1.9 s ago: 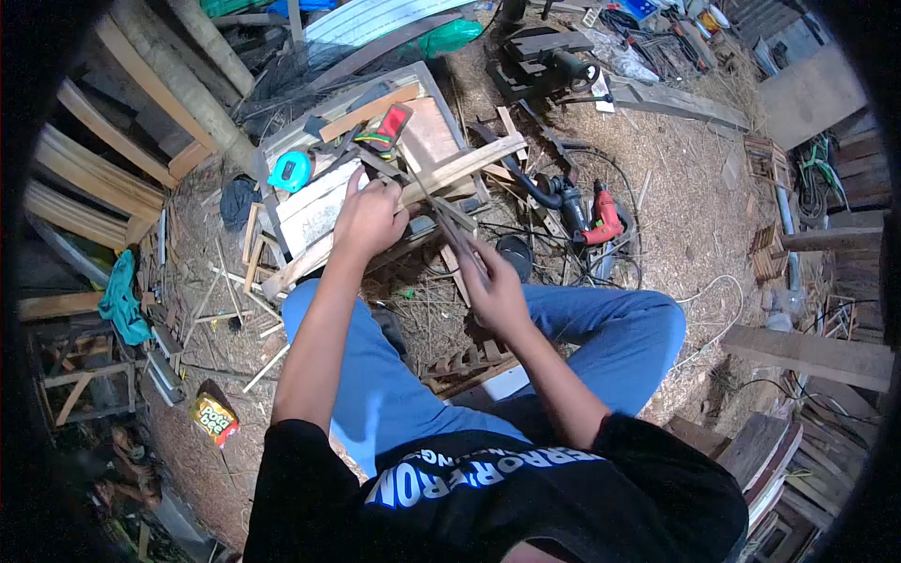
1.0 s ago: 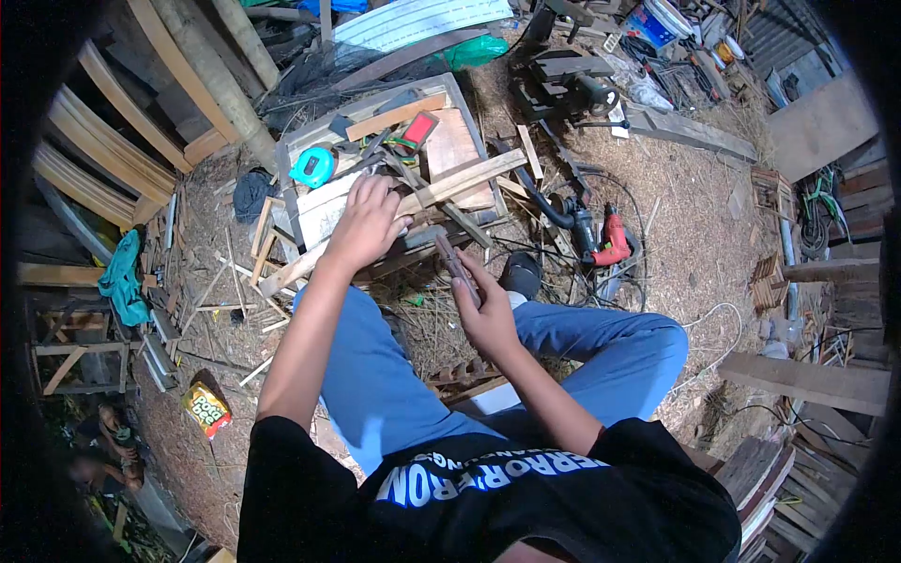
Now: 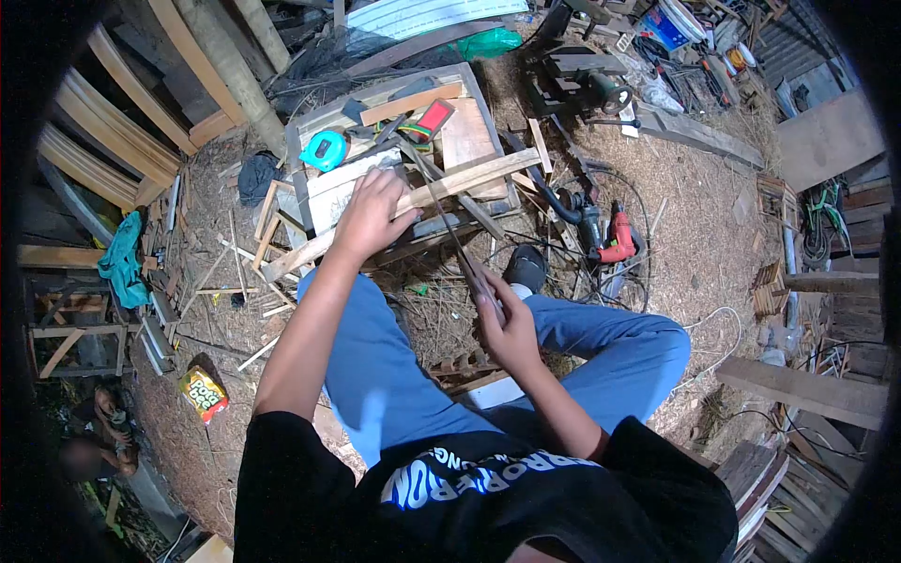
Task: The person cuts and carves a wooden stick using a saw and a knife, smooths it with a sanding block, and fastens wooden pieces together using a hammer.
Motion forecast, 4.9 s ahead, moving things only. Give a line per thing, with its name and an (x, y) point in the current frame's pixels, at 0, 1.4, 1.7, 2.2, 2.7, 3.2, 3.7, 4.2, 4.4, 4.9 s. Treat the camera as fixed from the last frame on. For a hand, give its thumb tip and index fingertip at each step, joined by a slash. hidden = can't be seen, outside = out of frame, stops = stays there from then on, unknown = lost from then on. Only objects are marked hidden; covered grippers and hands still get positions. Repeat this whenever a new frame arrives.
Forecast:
hand saw with brown handle: (458, 248) (465, 268) (464, 267) (444, 217) (466, 264) (445, 219) (465, 256) (461, 242) (471, 252) (484, 266)
right hand: (479, 301)/(482, 272) (483, 322)/(486, 292) (480, 310)/(482, 281) (461, 261)/(464, 231) (482, 310)/(485, 279) (459, 262)/(465, 233) (482, 307)/(485, 277) (479, 292)/(483, 263) (497, 305)/(497, 278) (510, 327)/(510, 284)

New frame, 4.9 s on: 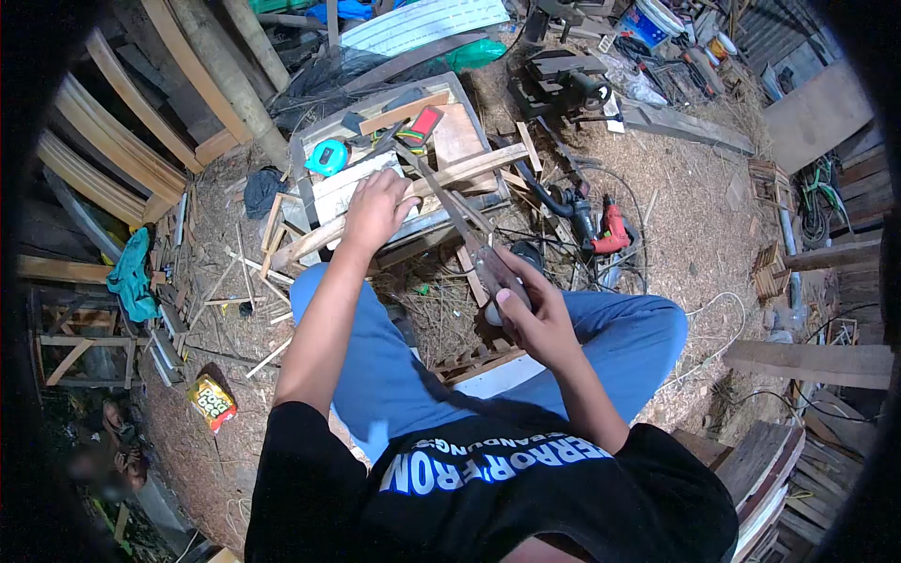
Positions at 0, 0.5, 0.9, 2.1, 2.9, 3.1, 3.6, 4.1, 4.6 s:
hand saw with brown handle: (472, 239) (472, 241) (475, 230) (449, 237) (455, 241) (455, 244) (456, 254) (455, 256) (443, 230)
left hand: (416, 200)/(405, 187) (411, 200)/(406, 190) (408, 202)/(399, 184) (387, 153)/(374, 155) (383, 153)/(380, 159) (400, 187)/(396, 184) (413, 213)/(399, 197) stops
right hand: (499, 293)/(497, 256) (504, 299)/(500, 264) (499, 293)/(498, 252) (469, 293)/(475, 259) (476, 290)/(478, 260) (483, 297)/(483, 266) (479, 310)/(481, 281) (481, 311)/(483, 279) (463, 272)/(465, 240)

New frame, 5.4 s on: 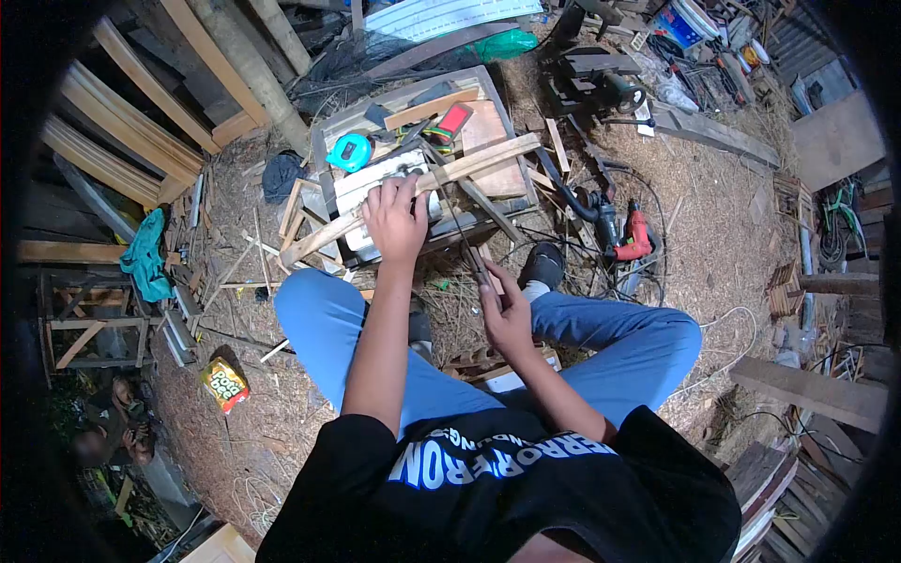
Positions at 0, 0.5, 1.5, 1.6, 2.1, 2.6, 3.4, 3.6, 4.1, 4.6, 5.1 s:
hand saw with brown handle: (466, 242) (458, 220) (456, 209) (462, 232) (472, 255) (474, 259) (479, 254) (477, 258) (480, 245) (472, 236) (469, 226)
right hand: (484, 289)/(485, 266) (473, 267)/(477, 243) (470, 255)/(475, 231) (476, 272)/(483, 247) (482, 294)/(491, 267) (489, 311)/(494, 287) (492, 312)/(501, 268) (487, 316)/(502, 274) (493, 296)/(500, 270) (483, 276)/(487, 252) (482, 269)/(486, 247)

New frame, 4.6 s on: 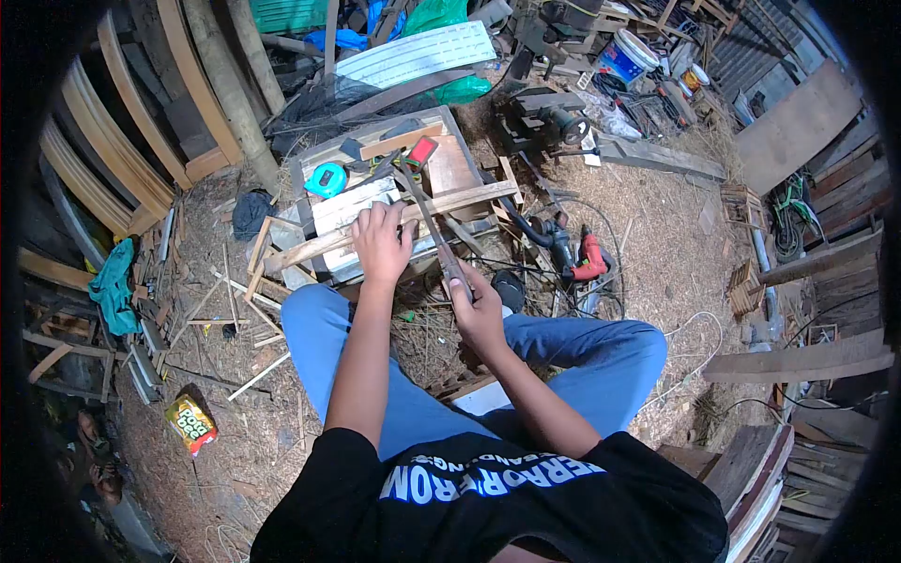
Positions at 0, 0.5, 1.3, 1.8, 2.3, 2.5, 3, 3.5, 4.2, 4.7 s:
long pale wooden stick: (391, 218) (391, 217) (388, 219) (390, 215) (388, 214) (390, 218) (390, 223) (377, 213) (287, 168) (310, 166)
hand saw with brown handle: (441, 246) (438, 241) (441, 248) (448, 260) (451, 258) (454, 261) (457, 239) (531, 204) (406, 148) (406, 149)
left hand: (412, 223)/(403, 206) (410, 222)/(399, 206) (410, 221)/(398, 206) (409, 220)/(398, 206) (407, 215)/(397, 202) (411, 218)/(400, 205) (413, 225)/(401, 212) (396, 215)/(384, 201) (288, 177)/(287, 171) (311, 172)/(313, 168)
right hand: (454, 282)/(455, 261) (451, 277)/(454, 260) (456, 288)/(460, 267) (469, 308)/(473, 286) (473, 302)/(476, 283) (477, 311)/(479, 290) (487, 279)/(491, 231) (559, 274)/(565, 229) (441, 183)/(426, 155) (440, 177)/(420, 152)

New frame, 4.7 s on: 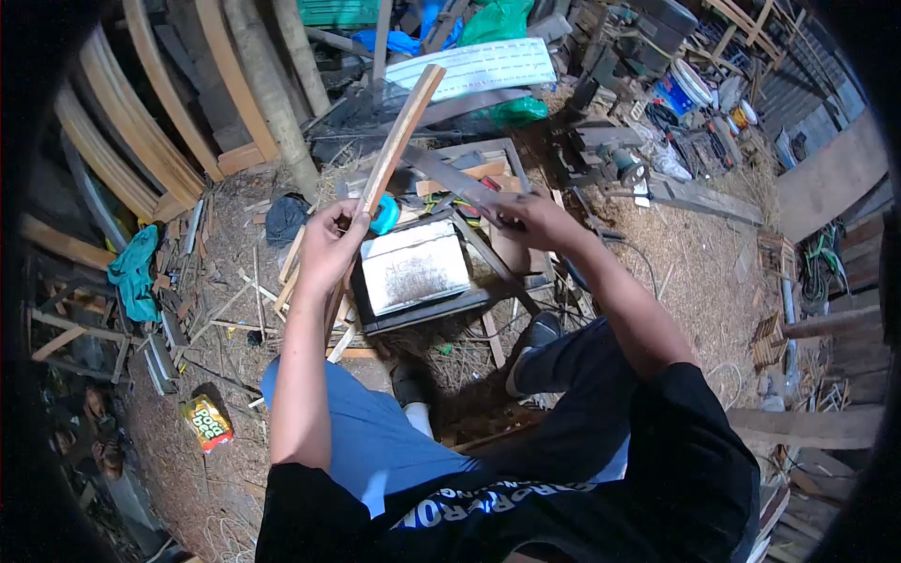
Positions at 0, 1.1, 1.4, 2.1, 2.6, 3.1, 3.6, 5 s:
long pale wooden stick: (365, 208) (516, 230) (512, 226) (428, 267) (392, 287) (393, 287) (391, 291) (385, 294)
long knife with black handle: (553, 258) (566, 248) (567, 253) (644, 250) (516, 339) (509, 344) (514, 342) (435, 260)
left hand: (366, 217)/(368, 210) (518, 235)/(512, 222) (516, 232)/(508, 221) (436, 265)/(434, 253) (403, 284)/(407, 273) (406, 283)/(408, 273) (405, 282)/(409, 272) (412, 291)/(410, 265)
right hand: (505, 231)/(487, 201) (573, 279)/(577, 267) (568, 289)/(579, 278) (678, 321)/(682, 288) (596, 383)/(583, 337) (590, 383)/(578, 339) (594, 379)/(582, 336) (565, 257)/(541, 226)

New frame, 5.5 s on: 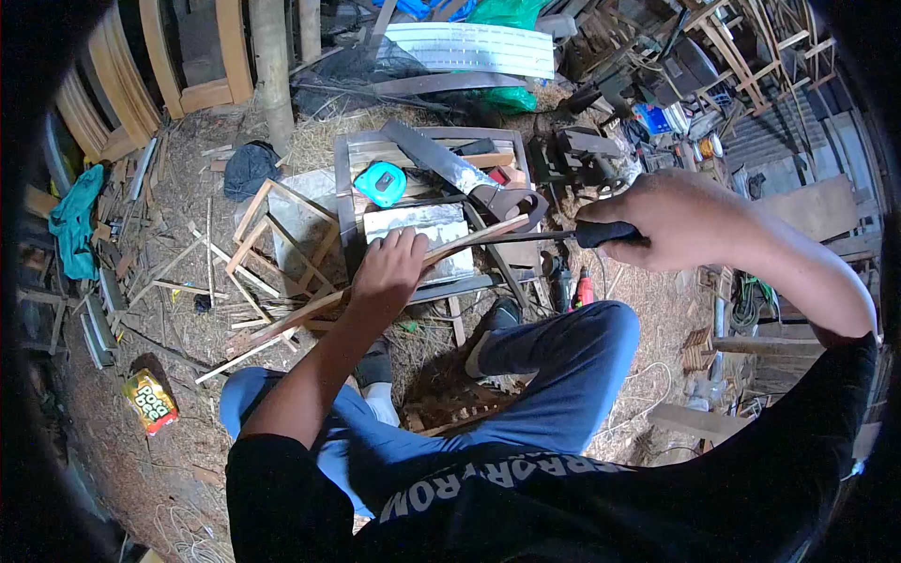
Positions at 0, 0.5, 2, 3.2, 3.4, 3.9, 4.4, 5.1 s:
long pale wooden stick: (389, 274) (396, 271) (405, 279) (412, 283) (416, 283) (413, 282) (397, 265) (377, 261)
long knife with black handle: (542, 236) (543, 245) (579, 269) (529, 284) (518, 284) (502, 288) (500, 287) (469, 288)
left hand: (420, 261)/(417, 246) (437, 265)/(419, 243) (433, 279)/(422, 253) (433, 293)/(416, 255) (432, 294)/(415, 255) (430, 293)/(413, 258) (397, 276)/(388, 252) (409, 281)/(384, 253)
right hand: (609, 252)/(590, 225) (610, 267)/(596, 242) (628, 288)/(631, 264) (584, 305)/(581, 290) (576, 306)/(578, 295) (557, 304)/(553, 294) (549, 307)/(546, 293) (521, 307)/(526, 302)

